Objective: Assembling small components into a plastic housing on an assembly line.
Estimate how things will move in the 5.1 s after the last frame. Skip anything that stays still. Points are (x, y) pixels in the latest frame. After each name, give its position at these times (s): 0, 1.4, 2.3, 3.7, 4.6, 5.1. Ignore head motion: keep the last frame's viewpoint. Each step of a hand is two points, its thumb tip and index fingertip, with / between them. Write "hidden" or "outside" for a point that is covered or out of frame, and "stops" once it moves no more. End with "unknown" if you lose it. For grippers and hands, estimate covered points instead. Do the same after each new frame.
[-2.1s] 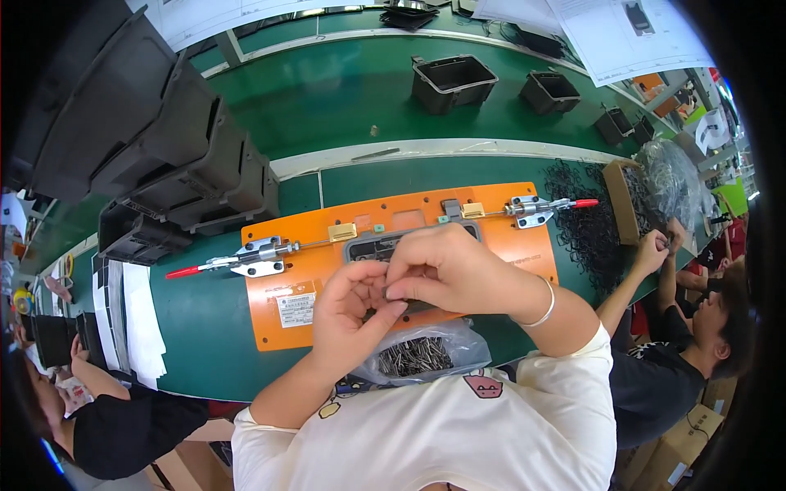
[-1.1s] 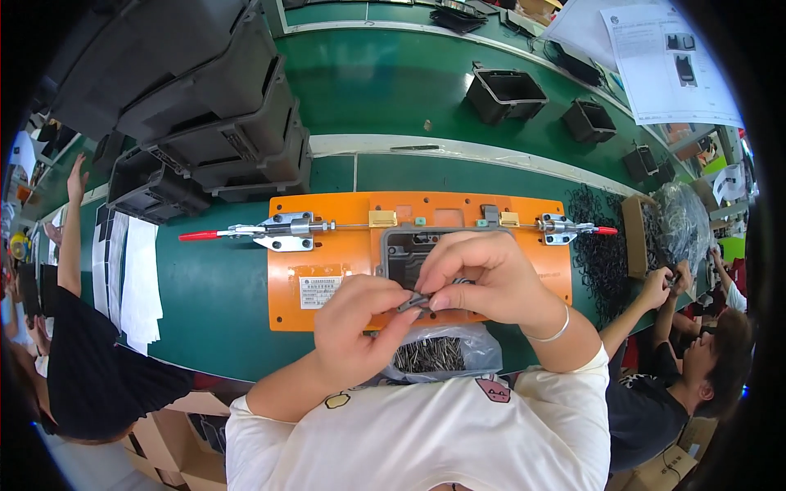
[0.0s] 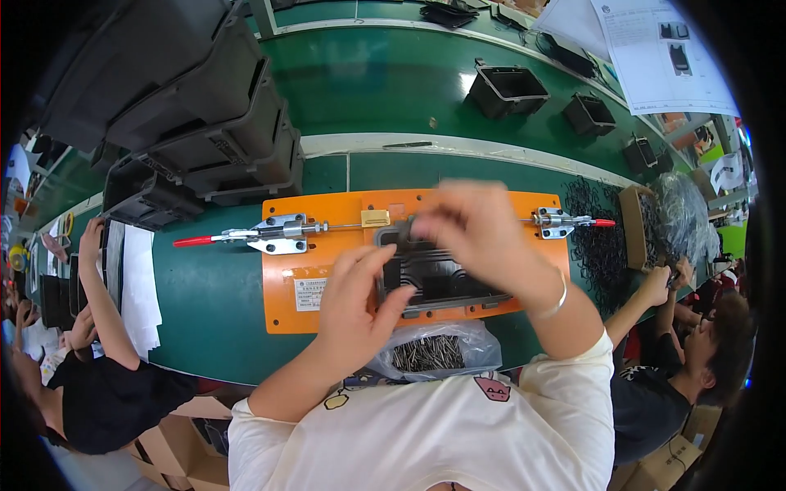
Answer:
small grey latch clip: (414, 228) (398, 209) (395, 209) hidden (398, 211) (397, 211)
red-handled toggle clamp lever: (194, 241) (194, 241) (194, 241) (180, 231) stops
left hand: (406, 286)/(393, 260) (410, 367)/(406, 357) (404, 261)/(405, 232) (156, 230)/(164, 215) (157, 207)/(162, 212) (165, 199)/(169, 209)
right hand: (421, 223)/(426, 217) (464, 219)/(468, 208) (397, 207)/(401, 191) (396, 216)/(403, 200) (399, 220)/(406, 205) (399, 222)/(405, 204)

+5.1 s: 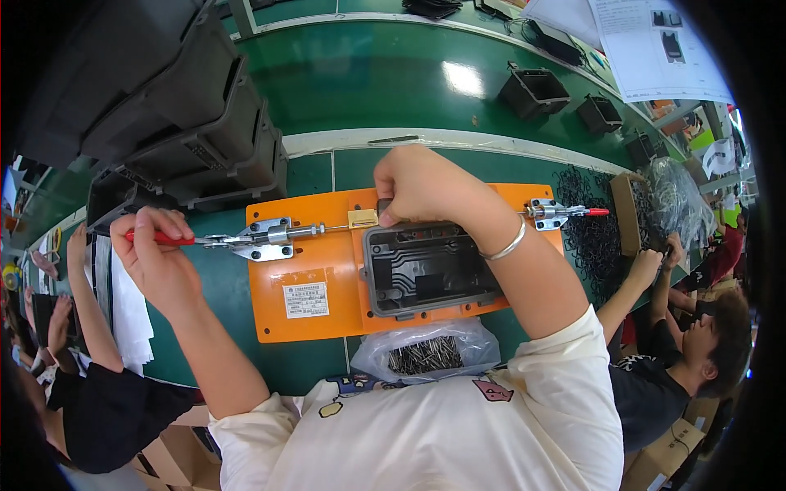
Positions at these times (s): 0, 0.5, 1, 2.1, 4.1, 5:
dark grey plastic housing: (430, 268) (430, 268) (430, 268) (429, 261) (454, 90) (516, 90)
red-handled toggle clamp lever: (162, 238) (240, 209) (179, 252) stops
left hand: (145, 210)/(149, 220) (263, 199)/(253, 201) (470, 233)/(463, 206) (381, 283)/(341, 285) (371, 100)/(367, 108) (249, 87)/(212, 85)
right hand: (388, 219)/(393, 200) (419, 196)/(426, 169) (613, 197)/(591, 193) (483, 262)/(503, 243) (587, 240)/(599, 175) (578, 292)/(597, 230)

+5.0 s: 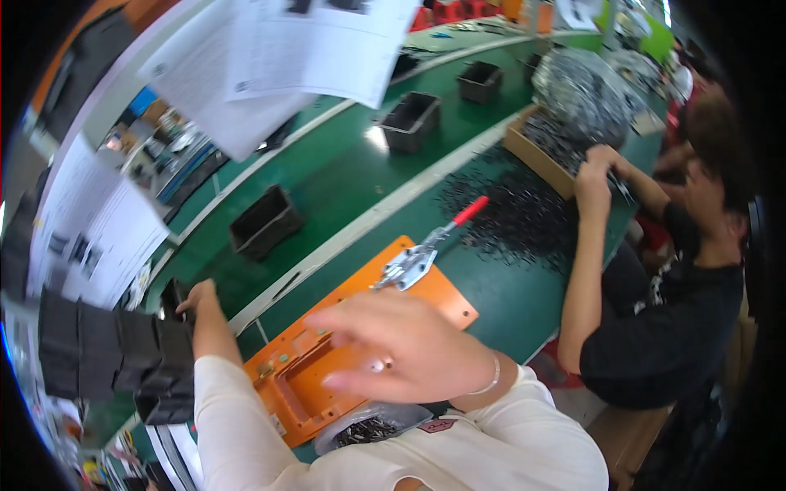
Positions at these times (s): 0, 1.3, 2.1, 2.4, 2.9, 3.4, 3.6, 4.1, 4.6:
dark grey plastic housing: (176, 300) (326, 371) (320, 482) (309, 468) (309, 374) (322, 372) (319, 369) (325, 366) (325, 366)
left hand: (197, 291)/(174, 301) (333, 472)/(310, 420) (306, 369)/(289, 365) (228, 356)/(240, 359) (279, 419)/(271, 401) (283, 414)/(283, 392) (281, 408)/(277, 382) (285, 403)/(276, 391) (291, 408)/(287, 401)
right hand: (329, 388)/(309, 333) (476, 234)/(482, 236) (378, 464)/(325, 462) (382, 468)/(360, 455) (378, 366)/(364, 359) (498, 254)/(508, 243) (488, 244)/(490, 233) (469, 235)/(471, 227) (482, 288)/(494, 277)

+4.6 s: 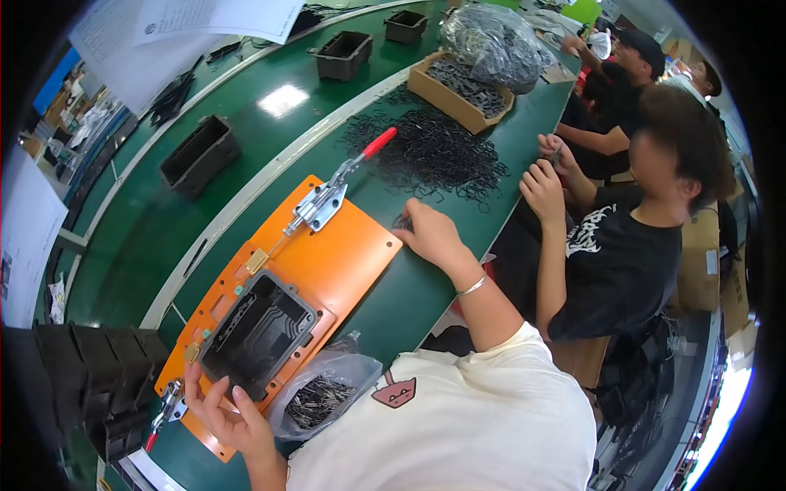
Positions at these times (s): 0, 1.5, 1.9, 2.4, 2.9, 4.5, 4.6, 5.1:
small grey latch clip: (403, 222) (420, 267) (425, 263) (432, 259) (396, 244) (244, 269) stops
left hand: (233, 391)/(226, 383) (360, 314)/(382, 258) (363, 290)/(381, 239) (366, 278)/(389, 225) (253, 382)/(260, 359) (253, 368)/(240, 361) (253, 368)/(241, 362) (244, 371)/(231, 364)
right hand: (399, 225)/(410, 213) (432, 266)/(393, 197) unknown

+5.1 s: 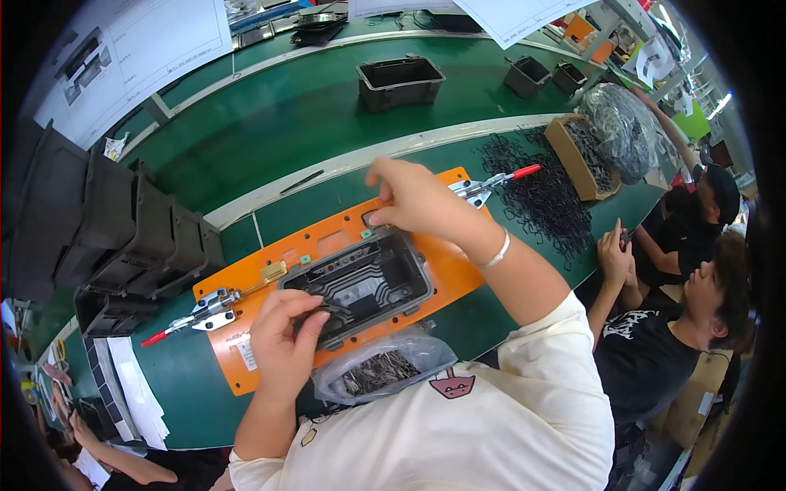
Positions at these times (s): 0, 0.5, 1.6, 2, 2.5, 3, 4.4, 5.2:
left hand: (323, 312)/(315, 300) (288, 253)/(287, 248) (267, 256)/(276, 231) (269, 255)/(276, 233) (361, 391)/(364, 379) (361, 391)/(359, 385) (302, 288)/(294, 264) (381, 240)/(362, 225)
right hand: (375, 217)/(375, 187) (372, 340)/(373, 319) (538, 252)/(536, 249) (488, 271)/(468, 258) (400, 372)/(404, 364) (411, 365)/(404, 361) (451, 217)/(458, 180) (386, 201)/(387, 164)

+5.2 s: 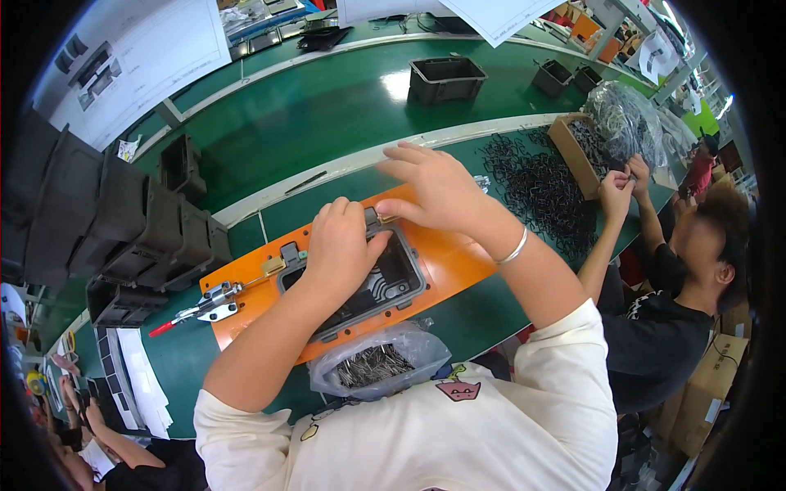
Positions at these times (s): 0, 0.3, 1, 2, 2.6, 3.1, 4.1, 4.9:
dark grey plastic housing: (365, 280) (365, 280) (365, 280) (365, 280) (365, 280) (365, 280) (342, 279) (352, 263)
small grey latch clip: (371, 217) (371, 217) (371, 217) (371, 217) (371, 217) (371, 217) (371, 190) (377, 189)
small grey latch clip: (290, 252) (290, 252) (290, 252) (290, 252) (290, 252) (290, 252) (272, 251) (310, 214)
red-handled toggle clamp lever: (528, 160) (531, 155) (525, 172) (525, 172) (454, 173) (450, 183) (527, 170) (527, 170)
left hand: (382, 239)/(362, 224) (297, 287)/(269, 260) (136, 334)/(143, 323) (159, 337)/(161, 343) (329, 286)/(307, 272) (382, 239)/(362, 227) (286, 315)/(262, 326) (284, 270)/(287, 257)
right hand: (384, 201)/(386, 166) (546, 103)/(556, 97) (302, 259)/(301, 239) (552, 170)/(555, 177) (424, 162)/(450, 183) (419, 171)/(426, 180) (415, 242)/(430, 222) (421, 261)/(448, 247)

